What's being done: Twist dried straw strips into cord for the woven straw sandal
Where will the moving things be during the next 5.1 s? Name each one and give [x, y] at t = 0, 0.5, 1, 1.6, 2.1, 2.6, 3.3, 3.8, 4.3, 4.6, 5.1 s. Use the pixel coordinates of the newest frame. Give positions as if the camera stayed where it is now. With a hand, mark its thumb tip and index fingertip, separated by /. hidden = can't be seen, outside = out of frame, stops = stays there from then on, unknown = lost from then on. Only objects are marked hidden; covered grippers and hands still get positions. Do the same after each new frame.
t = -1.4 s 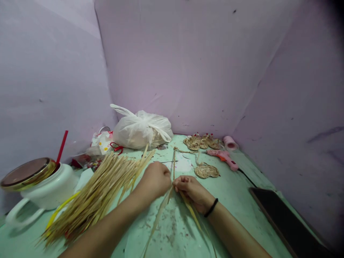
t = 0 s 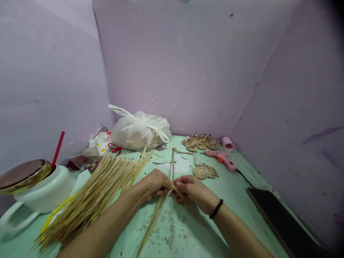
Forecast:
left hand: [172, 188]/[171, 189] [168, 194]/[167, 196] unknown
right hand: [175, 184]/[175, 187] [173, 189]/[175, 190] [172, 192]/[173, 188] [173, 194]/[175, 190] [179, 198]/[175, 203] [176, 181]/[177, 186] [173, 192]/[173, 195] [174, 192]/[173, 194] [176, 194]/[177, 195] [175, 190]/[177, 194] [182, 193]/[179, 196]

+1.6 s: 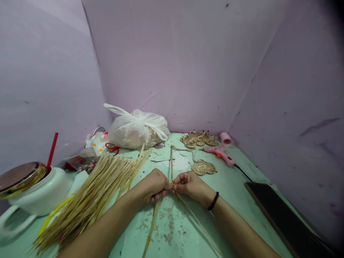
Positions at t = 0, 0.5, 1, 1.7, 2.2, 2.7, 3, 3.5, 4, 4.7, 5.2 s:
left hand: [171, 189]/[171, 193] [171, 189]/[167, 187] [171, 188]/[169, 189] [164, 194]/[164, 198] [166, 195]/[167, 196] [179, 206]/[177, 207] [174, 189]/[176, 191] [172, 194]/[169, 192] [173, 190]/[168, 190] [171, 192]/[168, 192] [165, 199]/[165, 205]
right hand: [172, 191]/[174, 188] [178, 195]/[174, 200] [174, 179]/[175, 183] [172, 190]/[172, 192] [173, 190]/[172, 191] [174, 191]/[176, 192] [174, 188]/[175, 192] [181, 190]/[178, 194] [175, 197]/[176, 202] [179, 182]/[175, 183] [174, 194]/[174, 194]

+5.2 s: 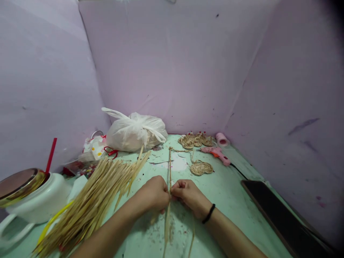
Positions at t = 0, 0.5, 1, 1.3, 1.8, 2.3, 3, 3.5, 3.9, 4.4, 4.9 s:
wide dried straw strip: hidden hidden hidden hidden hidden hidden [137, 169] [141, 232] [141, 225] [145, 216] [146, 224]
right hand: [174, 195]/[174, 195] [173, 194]/[174, 195] [174, 196]/[174, 195] [176, 195]/[176, 197] [172, 200]/[174, 208] [171, 192]/[175, 199] stops

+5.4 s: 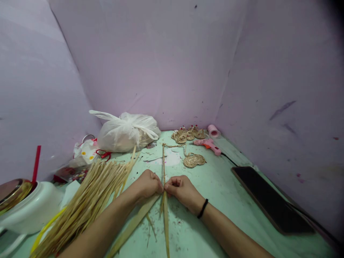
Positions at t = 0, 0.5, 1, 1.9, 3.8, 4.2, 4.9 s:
twisted straw cord: [164, 182] [165, 182] [166, 180] [166, 181] [162, 169] [163, 181] [163, 183]
wide dried straw strip: [137, 220] [171, 226] [185, 221] [193, 220] hidden [188, 227] [185, 230]
left hand: [160, 192]/[161, 194] [165, 190]/[165, 193] [170, 189]/[165, 191] [165, 190]/[163, 194] [164, 190]/[160, 192] [164, 190]/[161, 191] [160, 198]/[159, 205]

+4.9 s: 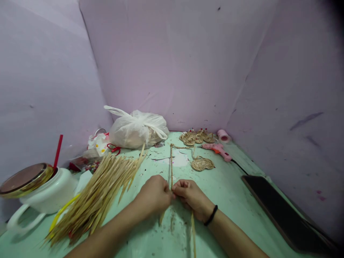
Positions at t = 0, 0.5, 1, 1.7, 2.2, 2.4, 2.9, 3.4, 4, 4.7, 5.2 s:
wide dried straw strip: [193, 231] [191, 221] [204, 232] [164, 222] [162, 223] [163, 222] [164, 226] stops
thin dried straw strip: hidden hidden hidden hidden hidden hidden hidden [139, 160] [167, 188] [163, 183] [162, 196]
left hand: [169, 197]/[168, 203] [172, 184]/[170, 191] [171, 193]/[167, 192] [173, 191]/[170, 191] [171, 192]/[170, 193] [171, 191]/[170, 192] [163, 188]/[165, 192] [137, 166]/[139, 168] [166, 189]/[165, 188] [163, 188]/[162, 191] [165, 192]/[161, 198]
right hand: [172, 190]/[176, 193] [172, 188]/[176, 192] [174, 191]/[176, 194] [177, 182]/[177, 189] [187, 174]/[185, 172] [174, 185]/[173, 188] [171, 192]/[174, 196] stops

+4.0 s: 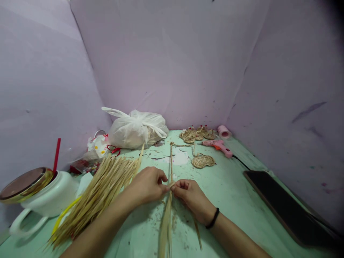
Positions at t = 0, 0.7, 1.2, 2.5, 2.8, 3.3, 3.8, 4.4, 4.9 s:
thin dried straw strip: [167, 187] [163, 182] [162, 196] [143, 211] [152, 208] [163, 201] [140, 210] [178, 230] [183, 232]
left hand: [166, 188]/[165, 187] [163, 187]/[162, 191] [165, 192]/[161, 197] [167, 188]/[164, 189] [170, 196]/[167, 196] [167, 194]/[167, 195] [168, 193]/[166, 194] [175, 192]/[171, 190] [174, 196]/[170, 193]

